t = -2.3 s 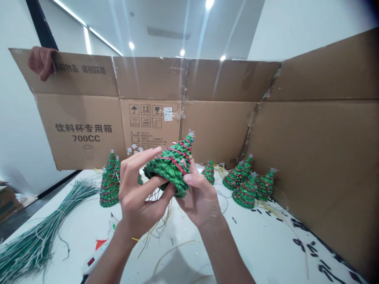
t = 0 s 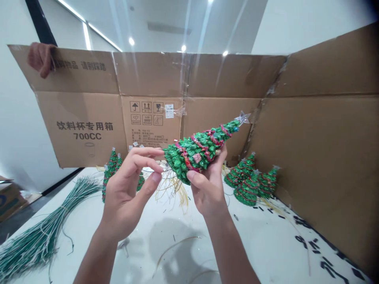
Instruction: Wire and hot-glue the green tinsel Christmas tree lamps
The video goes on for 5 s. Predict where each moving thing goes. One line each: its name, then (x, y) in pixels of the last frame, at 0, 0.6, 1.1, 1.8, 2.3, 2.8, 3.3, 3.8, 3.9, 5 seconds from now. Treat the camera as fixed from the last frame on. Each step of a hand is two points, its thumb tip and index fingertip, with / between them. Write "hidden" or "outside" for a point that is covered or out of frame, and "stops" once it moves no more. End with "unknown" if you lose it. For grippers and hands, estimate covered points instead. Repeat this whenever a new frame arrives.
green tinsel Christmas tree lamp: (198, 152) (205, 150) (204, 150) (205, 150) (203, 150) (200, 151) (201, 151) (203, 150) stops
left hand: (157, 174)/(163, 176) (164, 175)/(174, 177) (162, 175)/(167, 174) (162, 178)/(170, 183) (158, 174)/(169, 176) (158, 174)/(168, 176) (158, 173)/(162, 177) (163, 180)/(164, 179) (167, 178)/(170, 174) (125, 158)/(136, 166)
right hand: (184, 170)/(220, 132) (181, 175)/(228, 131) (180, 175)/(224, 131) (180, 177)/(227, 129) (181, 178)/(222, 130) (179, 178)/(218, 132) (181, 175)/(219, 133) (183, 173)/(220, 134) (182, 174)/(220, 134) (185, 167)/(222, 137)

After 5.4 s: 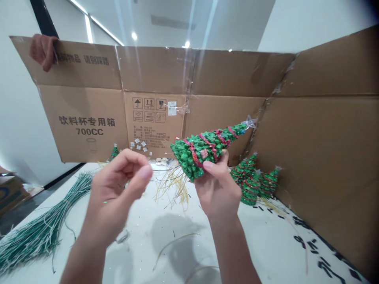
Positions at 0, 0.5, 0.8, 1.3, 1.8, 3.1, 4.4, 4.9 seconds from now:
green tinsel Christmas tree lamp: (205, 149) (210, 150) (207, 153) (200, 156) (202, 153) (205, 151) (194, 152) (185, 153)
left hand: (148, 167)/(145, 174) (158, 163)/(160, 173) (138, 150)/(139, 158) (160, 161)/(162, 185) (87, 139)/(82, 163) (184, 178)/(168, 174) (177, 173)/(161, 173) (167, 167)/(154, 165)
right hand: (203, 161)/(217, 136) (213, 154)/(220, 142) (218, 154)/(226, 175) (213, 158)/(218, 169) (210, 154)/(214, 164) (191, 161)/(213, 140) (201, 153)/(203, 151) (188, 148)/(192, 147)

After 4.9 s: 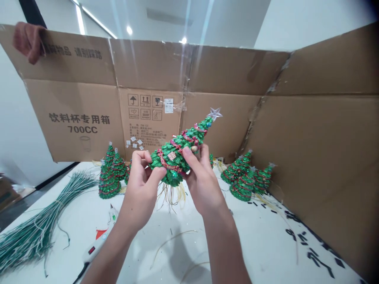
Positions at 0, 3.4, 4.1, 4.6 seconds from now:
green tinsel Christmas tree lamp: (181, 151) (180, 153) (203, 147) (230, 146)
left hand: (164, 166)/(150, 164) (153, 166)/(155, 156) (183, 175)/(174, 161) (148, 258)/(142, 269)
right hand: (184, 146)/(188, 145) (198, 143)/(190, 149) (221, 139)/(209, 134) (248, 137)/(233, 137)

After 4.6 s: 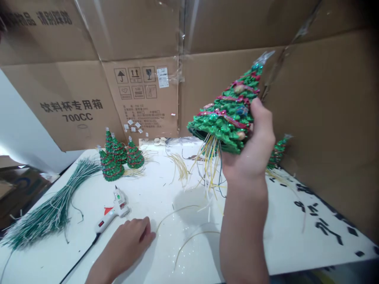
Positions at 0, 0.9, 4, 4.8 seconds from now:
green tinsel Christmas tree lamp: (229, 112) (211, 116) (207, 120) (185, 125)
yellow and white wire: (176, 210) (158, 167) (169, 162) (134, 106)
left hand: (150, 229)/(146, 238) (143, 172)/(144, 175) (168, 176)/(165, 176) (152, 140)/(148, 143)
right hand: (255, 95)/(232, 99) (237, 97)/(210, 100) (218, 108)/(199, 109) (197, 109)/(184, 115)

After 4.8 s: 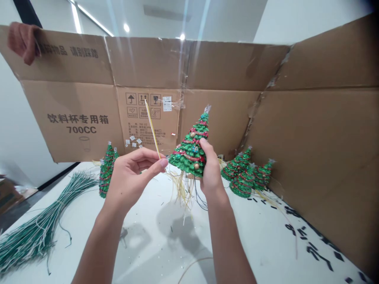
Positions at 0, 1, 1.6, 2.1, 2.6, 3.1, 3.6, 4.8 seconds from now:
green tinsel Christmas tree lamp: (192, 148) (190, 149) (190, 149) (193, 147) (190, 148) (187, 151) (176, 158) (174, 160)
yellow and white wire: (153, 130) (137, 162) (155, 215) (146, 219) (129, 203) (133, 205) (127, 185) (188, 145)
left hand: (169, 160)/(163, 162) (183, 164)/(181, 165) (186, 166)/(181, 170) (178, 162)/(174, 165) (177, 160)/(162, 159) (178, 164)/(174, 167) (171, 161)/(171, 162) (164, 155)/(164, 160)
right hand: (203, 137)/(191, 139) (196, 140)/(191, 147) (192, 141)/(189, 145) (200, 140)/(194, 144) (193, 141)/(191, 144) (190, 141)/(187, 144) (174, 151)/(173, 146) (178, 145)/(174, 146)

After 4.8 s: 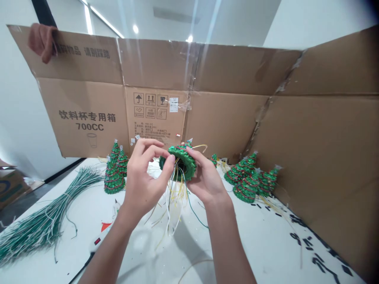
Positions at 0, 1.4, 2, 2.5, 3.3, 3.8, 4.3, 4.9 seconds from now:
green tinsel Christmas tree lamp: (180, 160) (189, 157) (194, 153) (195, 153) (180, 157) (182, 156) stops
yellow and white wire: (195, 147) (209, 145) (187, 151) (178, 156) hidden hidden hidden hidden
left hand: (171, 155)/(171, 160) (173, 161)/(172, 168) (155, 162)/(150, 169) (159, 158)/(156, 155) (178, 159)/(181, 161) (178, 163)/(180, 169) (181, 166)/(182, 175) (184, 167)/(184, 175)
right hand: (185, 146)/(180, 147) (201, 142)/(194, 144) (238, 135)/(201, 138) (222, 136)/(202, 138) (195, 145)/(184, 147) (191, 151)/(188, 135) (192, 158)/(188, 146) (198, 155)/(190, 151)

